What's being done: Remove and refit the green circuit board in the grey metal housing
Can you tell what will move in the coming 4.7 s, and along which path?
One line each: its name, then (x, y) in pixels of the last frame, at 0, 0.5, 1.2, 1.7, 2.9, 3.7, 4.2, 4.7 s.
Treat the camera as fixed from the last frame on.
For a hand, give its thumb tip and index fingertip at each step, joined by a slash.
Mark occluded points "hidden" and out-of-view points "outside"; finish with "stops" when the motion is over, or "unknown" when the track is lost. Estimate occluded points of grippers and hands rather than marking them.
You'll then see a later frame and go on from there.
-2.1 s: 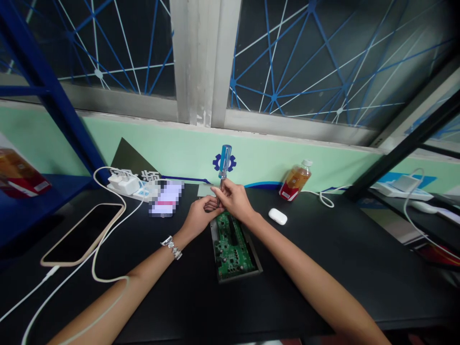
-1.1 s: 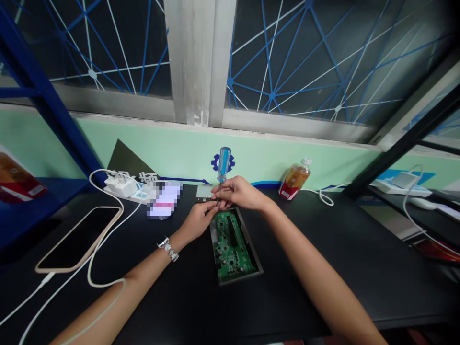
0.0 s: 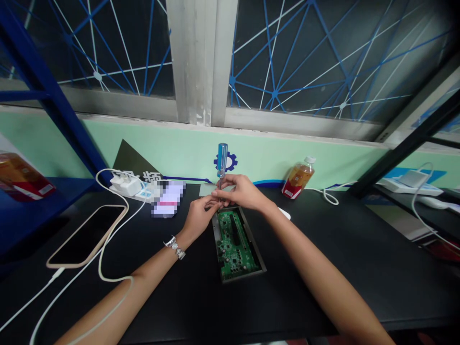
right hand: (215, 194)/(218, 191) (220, 194)/(215, 191) (216, 192)/(223, 196) (214, 189)/(224, 189) (218, 190)/(218, 189) (223, 181)/(216, 181) (222, 181)/(225, 182) (221, 182)/(226, 181)

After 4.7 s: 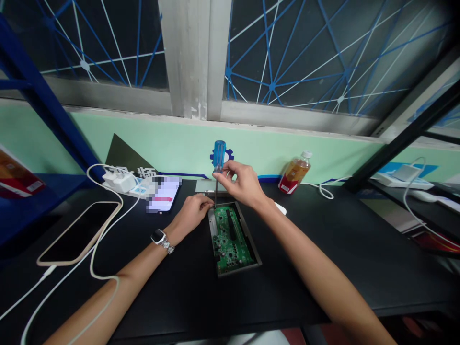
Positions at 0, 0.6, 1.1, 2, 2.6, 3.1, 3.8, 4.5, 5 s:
blue-handled screwdriver: (218, 167) (234, 158) (234, 162) (235, 165) (237, 166) stops
left hand: (212, 204)/(215, 206) (194, 203)/(196, 202) (194, 204)/(195, 207) (200, 207)/(201, 210) (207, 206)/(207, 210) stops
right hand: (216, 176)/(221, 175) (232, 161)/(234, 166) (233, 162)/(236, 168) (231, 165)/(233, 167) (231, 164)/(234, 165) (232, 163)/(236, 164) (235, 161)/(238, 164) stops

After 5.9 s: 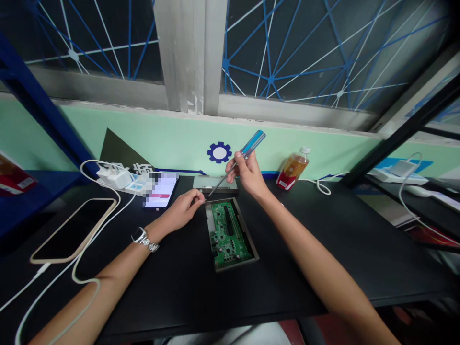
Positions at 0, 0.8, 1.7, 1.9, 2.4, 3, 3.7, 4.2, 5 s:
blue-handled screwdriver: (240, 158) (244, 157) (247, 152) (245, 153) (246, 153) (268, 173) (272, 189) stops
left hand: (203, 200)/(203, 203) (205, 198)/(205, 201) (209, 199)/(209, 203) (212, 201)/(211, 202) (209, 199)/(209, 201) (222, 206)/(222, 209) (220, 208)/(220, 211) (220, 209)/(220, 212) (223, 213)/(222, 212)
right hand: (237, 153)/(240, 156) (243, 148)/(245, 154) (246, 148)/(245, 152) (241, 149)/(242, 153) (245, 147)/(247, 153) (268, 169)/(267, 174) (276, 183)/(273, 189) stops

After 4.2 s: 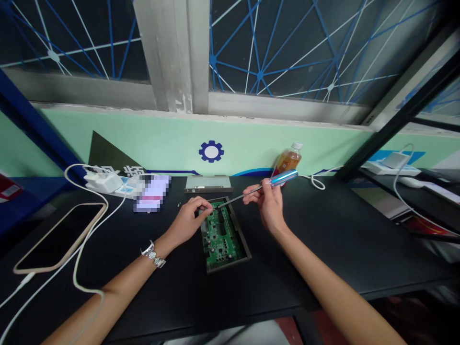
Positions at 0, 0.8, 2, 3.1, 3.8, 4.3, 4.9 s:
blue-handled screwdriver: (262, 187) (263, 187) (230, 161) (232, 163) (228, 163) stops
left hand: (211, 209)/(212, 212) (214, 213)/(214, 212) (225, 195)/(225, 195) (227, 195)/(227, 194) (228, 196)/(228, 189) (228, 194)/(229, 194) (229, 196)/(226, 188)
right hand: (267, 179)/(265, 186) (267, 179)/(265, 186) (223, 174)/(224, 182) (220, 177)/(227, 184) (223, 183)/(226, 184) (219, 182)/(225, 179) (221, 183)/(227, 184)

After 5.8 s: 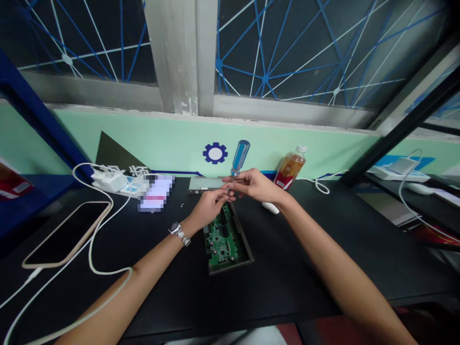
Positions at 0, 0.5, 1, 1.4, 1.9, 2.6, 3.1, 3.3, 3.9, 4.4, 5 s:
blue-handled screwdriver: (236, 169) (234, 166) (231, 165) (231, 166) (231, 167) (278, 171) (264, 185) (261, 188) (257, 191) stops
grey metal housing with green circuit board: (226, 238) (226, 238) (226, 238) (226, 238) (226, 238) (230, 255) (205, 237) stops
small metal screw: (182, 205) (182, 205) (182, 205) (182, 205) (182, 205) (182, 205) hidden hidden hidden (202, 190) (214, 194)
left hand: (231, 196)/(236, 198) (231, 197)/(230, 196) (230, 196)/(233, 196) (226, 200)/(227, 194) (216, 201)/(218, 203) (241, 237)/(242, 220) (200, 217)/(203, 203) (194, 205)/(191, 201) (181, 206)/(182, 206) (201, 193)/(201, 195) (208, 194)/(208, 196)
right hand: (228, 187)/(224, 188) (224, 184)/(232, 188) (231, 173)/(225, 171) (230, 177)/(233, 176) (230, 178)/(235, 176) (284, 165)/(279, 170) (260, 183)/(267, 184) (256, 186)/(262, 185) (252, 190)/(258, 190) (250, 190)/(258, 190) (254, 190)/(260, 192)

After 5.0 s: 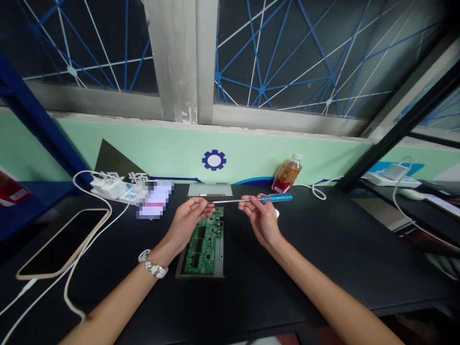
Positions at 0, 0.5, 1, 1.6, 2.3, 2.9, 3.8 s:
blue-handled screwdriver: (255, 199) (254, 196) (263, 181) (227, 170) (220, 172) stops
left hand: (207, 201)/(207, 204) (206, 202)/(207, 202) (209, 203)/(210, 204) (194, 215)/(207, 202) (198, 215)/(207, 208) (201, 214)/(207, 209) (202, 215)/(208, 209)
right hand: (252, 198)/(258, 200) (254, 195)/(254, 193) (246, 184)/(242, 189) (217, 188)/(219, 195) (211, 193)/(211, 196) (212, 191)/(216, 193) (215, 189)/(217, 190)

